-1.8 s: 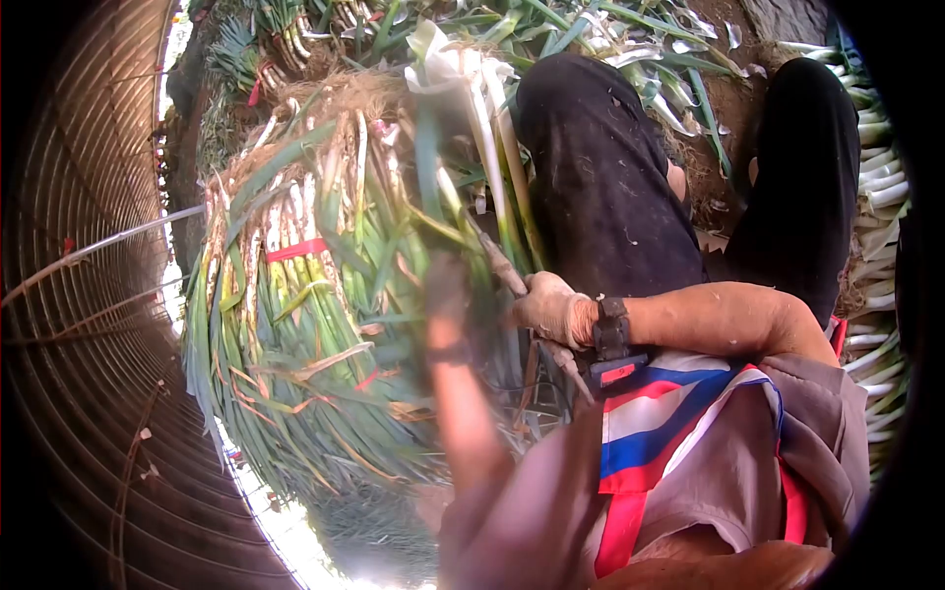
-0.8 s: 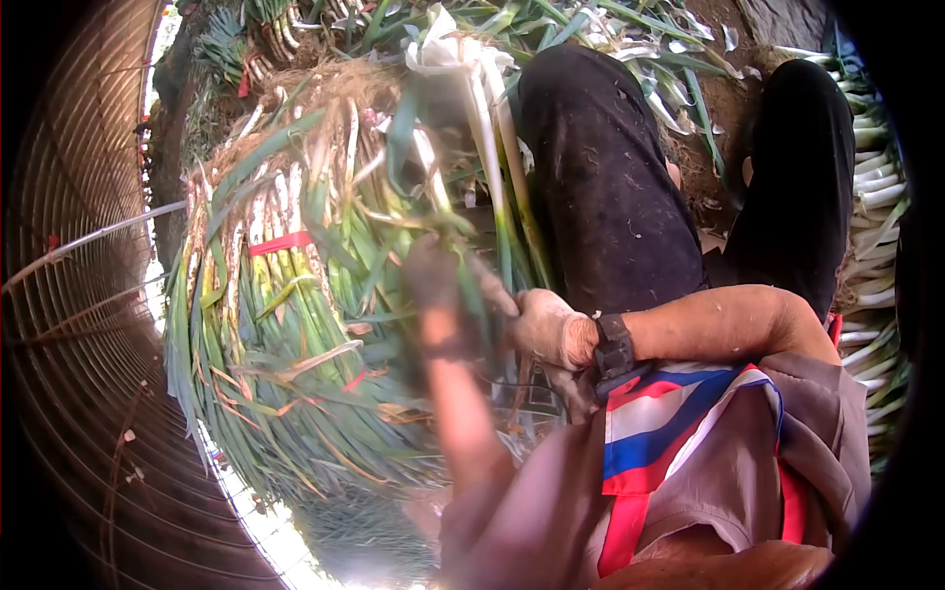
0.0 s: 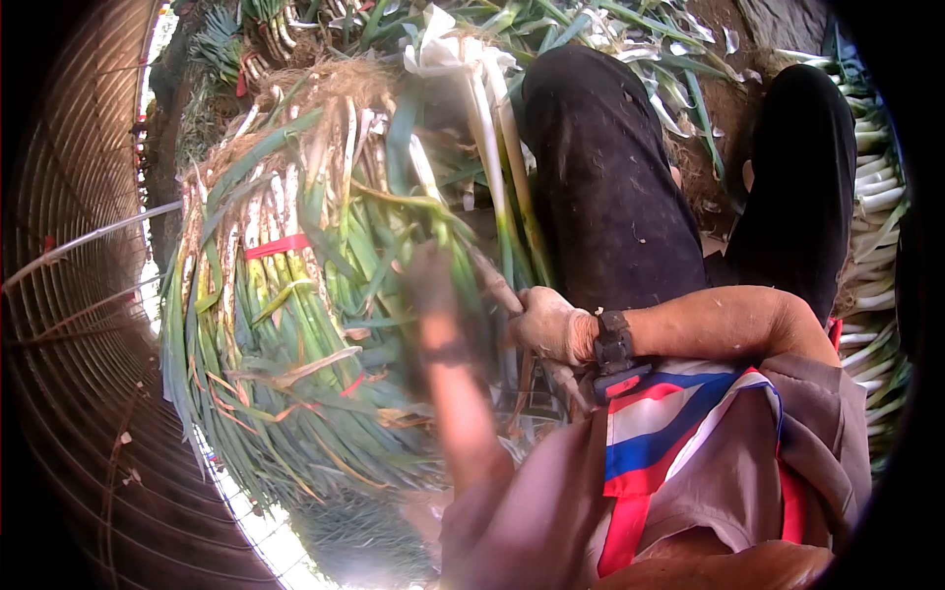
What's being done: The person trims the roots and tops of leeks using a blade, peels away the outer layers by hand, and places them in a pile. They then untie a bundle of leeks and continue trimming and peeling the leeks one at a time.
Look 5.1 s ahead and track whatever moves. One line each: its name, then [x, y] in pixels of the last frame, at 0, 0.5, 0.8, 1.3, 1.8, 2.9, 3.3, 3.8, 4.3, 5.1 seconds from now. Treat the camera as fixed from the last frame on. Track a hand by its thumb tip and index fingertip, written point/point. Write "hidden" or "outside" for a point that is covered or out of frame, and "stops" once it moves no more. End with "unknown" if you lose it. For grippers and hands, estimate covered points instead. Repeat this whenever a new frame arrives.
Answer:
metal peeling tool with hose: [508, 299] [489, 253] [458, 214] [493, 271] [496, 286] [475, 260] [480, 228] [474, 229] [486, 257] [512, 223]
slender leek: [440, 224] [465, 256] [444, 241] [450, 251] [454, 243] [442, 245] [463, 257] [457, 259] [473, 279] [482, 250]
left hand: [443, 250]/[443, 245] [460, 264]/[461, 252] [470, 284]/[471, 270] [444, 257]/[452, 243] [463, 269]/[463, 256] [442, 246]/[433, 240] [497, 285]/[484, 275] [497, 287]/[478, 280] [508, 342]/[485, 341] [489, 260]/[474, 254]
right hand: [506, 341]/[517, 328] [488, 295]/[489, 270] [470, 260]/[463, 251] [487, 311]/[494, 297] [500, 333]/[509, 318] [472, 302]/[479, 282] [473, 281]/[484, 266] [464, 265]/[456, 218] [483, 295]/[473, 233] [498, 263]/[511, 268]

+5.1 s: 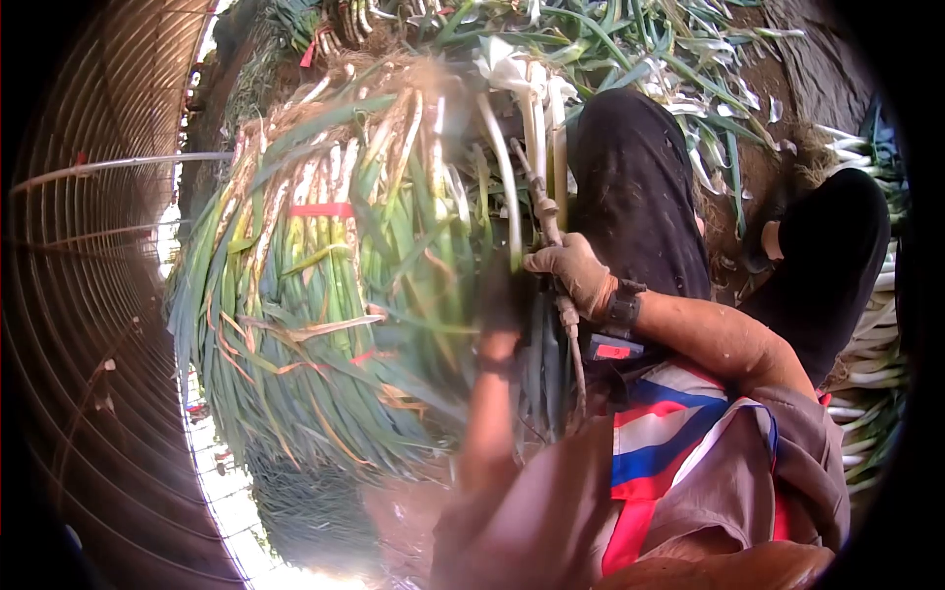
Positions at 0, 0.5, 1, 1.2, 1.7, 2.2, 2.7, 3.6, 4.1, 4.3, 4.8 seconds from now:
metal peeling tool with hose: [551, 230] [508, 300] [511, 290] [509, 289] [503, 258] [492, 227] [510, 277] [508, 259] [506, 259] [507, 253] [526, 239]
thick leek: [440, 214] [443, 252] [458, 256] [458, 250] [471, 254] [474, 254] [458, 216] [473, 246] [476, 272] [479, 278] [504, 265]
left hand: [520, 263]/[507, 255] [462, 269]/[451, 266] [466, 263]/[465, 266] [461, 258]/[460, 260] [490, 267]/[480, 250] [490, 290]/[478, 271] [457, 236]/[454, 220] [485, 257]/[483, 250] [484, 308]/[487, 304] [494, 320]/[495, 308] [510, 331]/[505, 307]
right hand: [531, 262]/[542, 270] [501, 342]/[517, 334] [505, 326]/[516, 317] [504, 322]/[512, 312] [492, 287]/[505, 284] [482, 269]/[491, 259] [501, 307]/[514, 303] [496, 291]/[509, 286] [495, 287]/[507, 269] [498, 285]/[512, 283] [509, 262]/[515, 260]

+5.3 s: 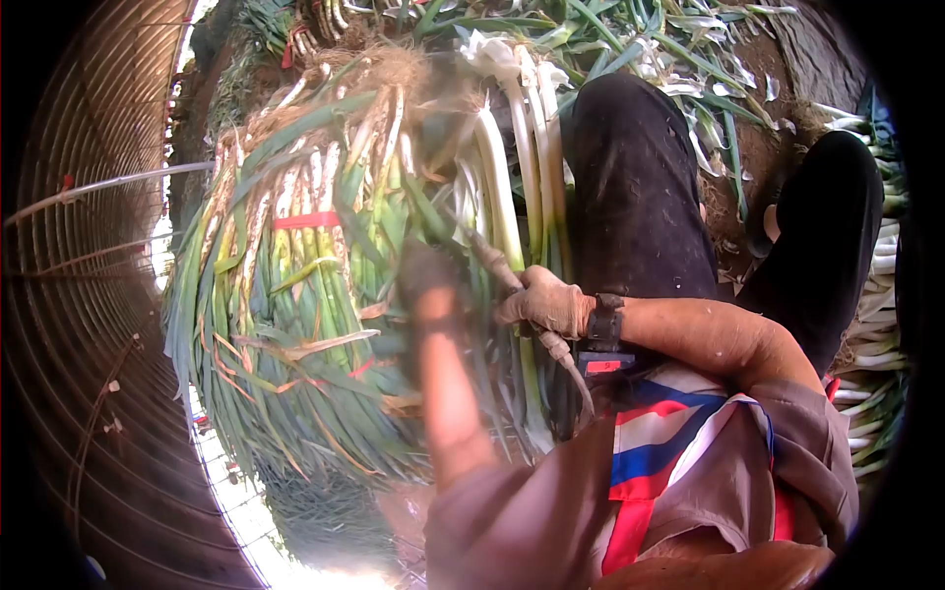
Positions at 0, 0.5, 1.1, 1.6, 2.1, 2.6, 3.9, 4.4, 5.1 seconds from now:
metal peeling tool with hose: [508, 277] [507, 285] [510, 282] [508, 285] [497, 279] [501, 292] [496, 286] [552, 251] [545, 262]
thick leek: [512, 261] [512, 261] [512, 261] [512, 261] [512, 261] [512, 261] [512, 261] [504, 247] [494, 246]
thin leek: [428, 221] [453, 248] [445, 236] [453, 240] hidden hidden [451, 305] [472, 248] [471, 230]
left hand: [440, 253]/[414, 242] [469, 271]/[454, 279] [458, 235]/[439, 242] [475, 243]/[460, 245] unknown
right hand: [501, 315]/[516, 310] [503, 319]/[521, 320] [501, 320]/[517, 316] [501, 320]/[519, 321] [489, 310]/[510, 312] [492, 325]/[508, 325] [488, 321]/[493, 310] [534, 286]/[550, 284] [534, 301]/[552, 299]

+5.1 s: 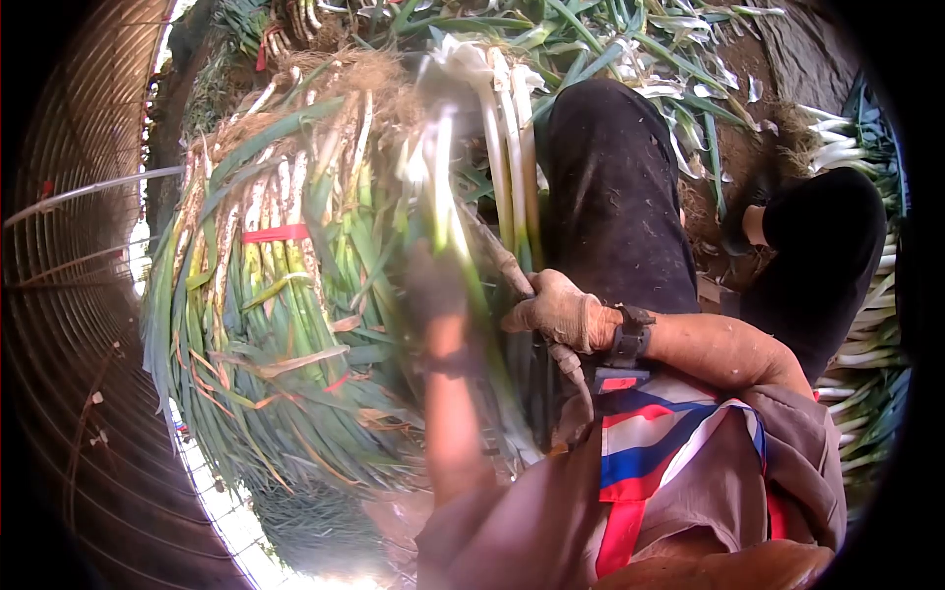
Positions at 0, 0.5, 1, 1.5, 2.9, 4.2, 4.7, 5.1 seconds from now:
metal peeling tool with hose: [518, 279] [519, 278] [712, 180] hidden hidden hidden hidden hidden
slender leek: hidden hidden hidden [516, 263] [552, 295] hidden hidden hidden
thick leek: [465, 261] [461, 253] [482, 238] [540, 293] [563, 307] hidden [850, 185] [896, 349]
thin leek: [440, 248] [448, 238] [492, 259] [552, 288] [581, 301] hidden [864, 184] [897, 344]
left hand: [451, 245]/[435, 244] [463, 214]/[432, 213] [493, 227]/[463, 213] [553, 320]/[517, 295] [556, 331]/[533, 300] [670, 252]/[645, 224] [679, 231]/[653, 208] [569, 197]/[548, 187]
right hand: [507, 319]/[525, 315] [512, 318]/[525, 318] [674, 211]/[673, 212] [682, 171]/[702, 128] [601, 18]/outside [570, 290]/[547, 266] unknown

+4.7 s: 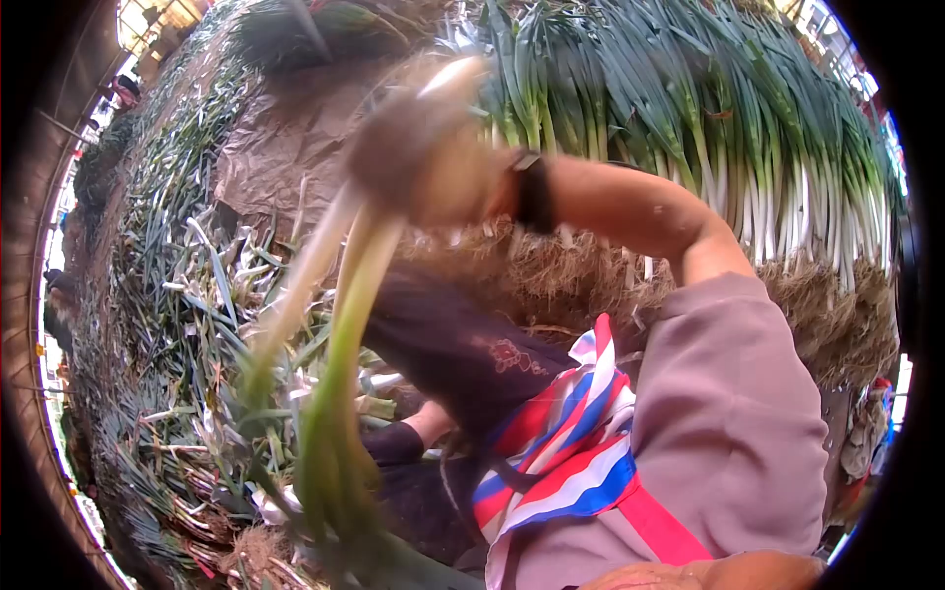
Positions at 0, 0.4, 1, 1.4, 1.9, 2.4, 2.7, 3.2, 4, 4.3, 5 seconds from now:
thick leek: [340, 354] [583, 117] hidden hidden hidden hidden hidden hidden hidden hidden hidden
thin leek: [325, 361] [577, 118] hidden hidden hidden hidden hidden hidden hidden hidden hidden
bunch of white-stemmed leeks: [360, 558] [360, 558] [360, 558] [375, 545] [369, 589] outside outside outside outside [435, 587] outside
strips of outer leek leaves: hidden hidden [272, 512] [272, 518] [254, 560] [236, 406] hidden hidden hidden hidden hidden
strips of outer leek leaves: hidden hidden hidden hidden hidden outside outside [246, 453] [260, 512] stops
left hand: [389, 479]/[376, 482] [362, 520]/[358, 522] [408, 589]/outside [369, 544]/[353, 550] [381, 582]/[368, 577] outside outside outside outside [455, 585]/outside outside/[445, 587]
right hand: [387, 180]/[382, 165] [578, 169]/[577, 174] [517, 193]/[523, 166] [339, 454]/[309, 443] [284, 546]/[238, 509] [164, 423]/[136, 397] [285, 552]/[273, 558] [188, 434]/[169, 427] [273, 488]/[272, 490] [244, 432]/[219, 425] [315, 564]/[310, 571]

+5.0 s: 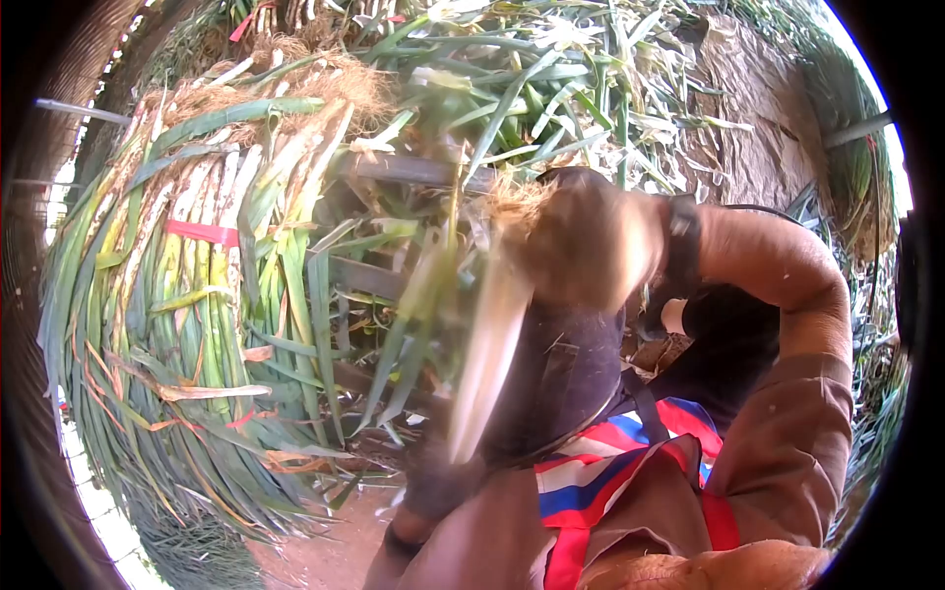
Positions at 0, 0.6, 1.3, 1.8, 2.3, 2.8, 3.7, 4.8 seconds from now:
bunch of white-stemmed leeks: [472, 413] [514, 371] [807, 435] hidden hidden hidden hidden hidden
left hand: [481, 451]/[459, 414] [508, 393]/[488, 369] [632, 294]/[628, 264] [411, 319]/[401, 300] [405, 164]/[400, 145] [408, 456]/[406, 438] [430, 484]/[418, 471] [392, 432]/[378, 422]
right hand: [535, 253]/[514, 243] [512, 373]/[520, 365] [790, 429]/[783, 442] [757, 437]/[755, 446] [809, 360]/[823, 355] [705, 302]/[707, 264] [374, 402]/[370, 375] [380, 393]/[371, 365]

